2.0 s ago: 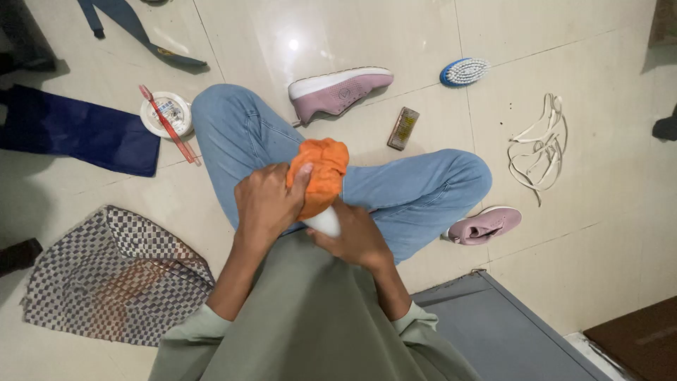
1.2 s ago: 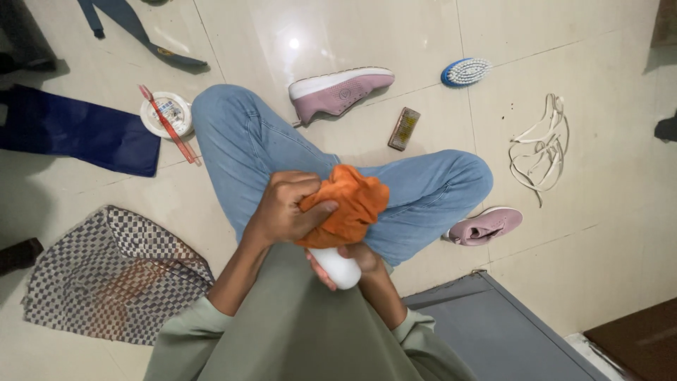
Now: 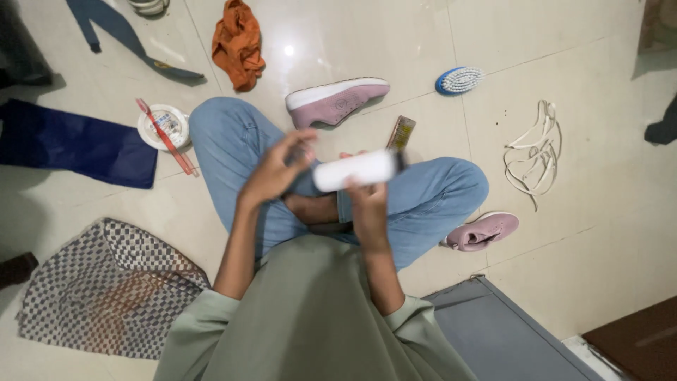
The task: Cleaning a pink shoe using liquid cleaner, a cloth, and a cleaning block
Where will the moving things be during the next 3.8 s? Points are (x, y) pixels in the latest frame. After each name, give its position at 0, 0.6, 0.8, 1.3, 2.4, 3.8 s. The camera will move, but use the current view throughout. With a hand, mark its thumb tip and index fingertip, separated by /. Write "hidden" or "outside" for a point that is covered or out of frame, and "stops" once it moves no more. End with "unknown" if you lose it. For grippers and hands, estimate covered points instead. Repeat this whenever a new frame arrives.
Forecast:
white cleaner bottle: (355, 171) (268, 167) (277, 138) (286, 137) (318, 177) (367, 149)
black bottle cap: (400, 161) (305, 164) (318, 117) (328, 113) (368, 176) (406, 135)
left hand: (314, 157)/(317, 132) (225, 162)/(259, 149) (279, 153)/(251, 134) (273, 154)/(259, 140) (278, 160)/(288, 176) (304, 171)/(300, 146)
right hand: (345, 177)/(359, 154) (361, 170)/(352, 159) (369, 170)/(365, 162) (364, 166)/(354, 156) (366, 181)/(364, 165) (387, 150)/(370, 137)

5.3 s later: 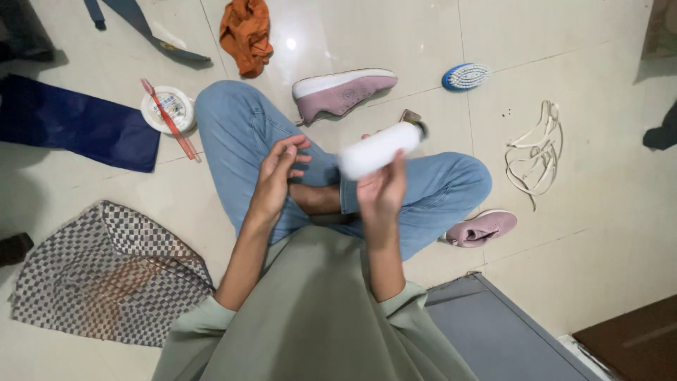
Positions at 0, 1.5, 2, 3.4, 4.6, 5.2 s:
white cleaner bottle: (380, 150) (386, 167) (373, 162) (355, 189) (379, 170) (379, 158)
black bottle cap: (421, 130) hidden (423, 165) (344, 191) (367, 167) (367, 156)
left hand: (291, 146)/(303, 137) (289, 152)/(298, 142) (287, 152)/(298, 143) (341, 201)/(344, 179) (373, 176)/(358, 161) (364, 145)/(347, 159)
right hand: (403, 151)/(386, 137) (411, 158)/(378, 145) (378, 166)/(385, 143) (334, 208)/(344, 171) (363, 178)/(375, 151) (368, 162)/(384, 140)

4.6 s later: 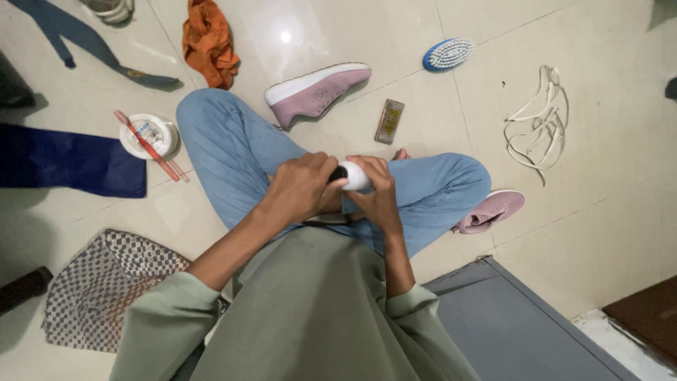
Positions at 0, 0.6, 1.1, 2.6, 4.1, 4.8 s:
white cleaner bottle: (354, 176) (353, 162) (356, 163) (424, 123) stops
black bottle cap: (338, 175) (338, 163) (336, 163) (312, 146) stops
left hand: (346, 183)/(330, 170) (332, 153)/(319, 169) (340, 177)/(329, 157) (315, 156)/(310, 140) stops
right hand: (339, 185)/(347, 157) (344, 167)/(355, 144) (346, 171)/(358, 146) (415, 133)/(419, 110) stops

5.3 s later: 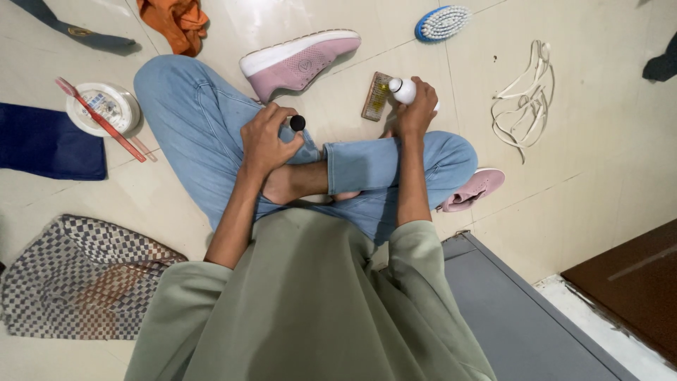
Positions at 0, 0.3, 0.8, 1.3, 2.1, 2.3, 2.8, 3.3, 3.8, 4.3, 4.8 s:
orange cloth: (175, 22) (175, 22) (175, 22) (175, 22) (175, 22) (175, 22) (175, 22) (175, 22) (175, 22) (175, 22) outside
white cleaner bottle: (409, 93) (413, 93) (415, 92) (409, 91) (343, 151) (337, 158) (333, 164) (333, 173) (339, 204) (364, 153) (424, 84)
black bottle cap: (297, 123) (297, 122) (297, 123) (297, 123) (333, 153) (324, 165) (322, 176) (319, 187) (338, 234) (377, 152) (444, 84)
left hand: (301, 136)/(296, 117) (301, 136)/(296, 118) (302, 137)/(296, 117) (301, 137)/(296, 118) (334, 160)/(326, 141) (325, 169)/(318, 152) (327, 175)/(321, 149) (330, 171)/(308, 157) (339, 209)/(345, 192) (299, 140)/(293, 93) (175, 9)/outside
right hand: (403, 107)/(414, 78) (404, 106)/(412, 77) (406, 105)/(413, 76) (401, 102)/(419, 77) (331, 155)/(341, 127) (325, 164)/(331, 132) (326, 166)/(330, 133) (325, 171)/(332, 139) (326, 215)/(319, 183) (348, 163)/(362, 131) (418, 80)/(440, 82)

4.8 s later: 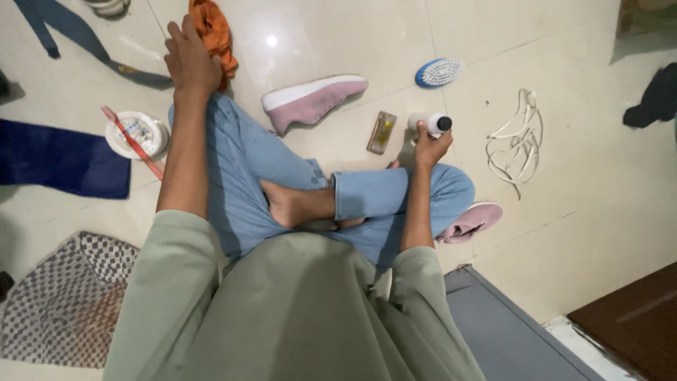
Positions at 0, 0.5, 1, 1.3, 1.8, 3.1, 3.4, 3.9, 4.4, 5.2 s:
orange cloth: (214, 37) (264, 67) (337, 165) (342, 162) (336, 188) (344, 197) (389, 174) (473, 125) stops
pink shoe with white sole: (311, 102) (311, 102) (311, 102) (311, 102) (311, 102) (311, 102) (311, 102) (324, 96) (307, 81) (321, 81)
wooden cleaning block brush: (382, 132) (382, 132) (382, 132) (382, 132) (382, 132) (382, 132) (382, 132) (382, 132) (383, 132) (373, 143)
left hand: (215, 56)/(187, 16) (244, 64)/(240, 76) (331, 183)/(328, 158) (340, 178)/(331, 178) (329, 177)/(324, 186) (340, 184)/(325, 199) (333, 169)/(339, 176) (292, 120)/(291, 96) (280, 113)/(279, 104) (328, 136)/(325, 122)
right hand: (421, 121)/(440, 123) (371, 157)/(358, 160) (332, 162)/(329, 184) (342, 168)/(348, 198) (341, 167)/(351, 174) (345, 181)/(352, 193) (399, 164)/(399, 174) (458, 148)/(485, 146) (364, 145)/(401, 130) (352, 155)/(370, 136)

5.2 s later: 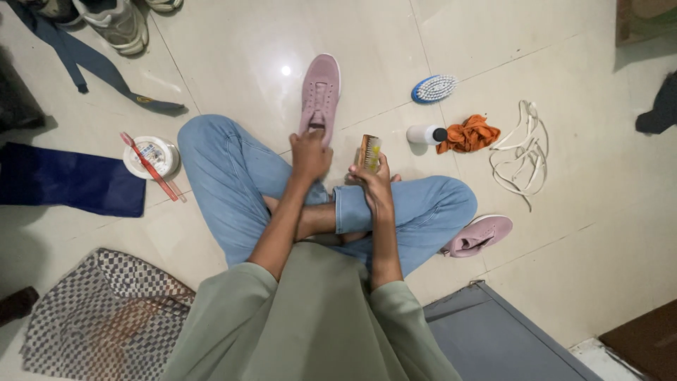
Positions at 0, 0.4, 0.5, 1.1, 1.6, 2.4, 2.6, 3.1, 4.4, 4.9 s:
pink shoe with white sole: (319, 98) (331, 144) (333, 149) (323, 130) (323, 134) (308, 108) (302, 110) (310, 115) (306, 123) (307, 122)
wooden cleaning block brush: (369, 155) (370, 165) (371, 164) (381, 171) (368, 158) (373, 156) (366, 144) (342, 130) (317, 124) (313, 105)
left hand: (328, 150)/(324, 137) (311, 147)/(307, 155) (312, 148)/(307, 159) (289, 129)/(306, 129) (284, 130)/(300, 129) (290, 83)/(266, 79) (285, 86)/(258, 84) (300, 93)/(272, 79) (297, 93)/(300, 106) (296, 93)/(304, 103)
right hand: (349, 167)/(368, 149) (357, 180)/(375, 157) (361, 179)/(377, 157) (396, 172)/(387, 164) (380, 156)/(375, 151) (385, 155)/(380, 149) (380, 144)/(373, 134) (346, 133)/(350, 116) (319, 135)/(325, 109) (314, 116)/(322, 89)

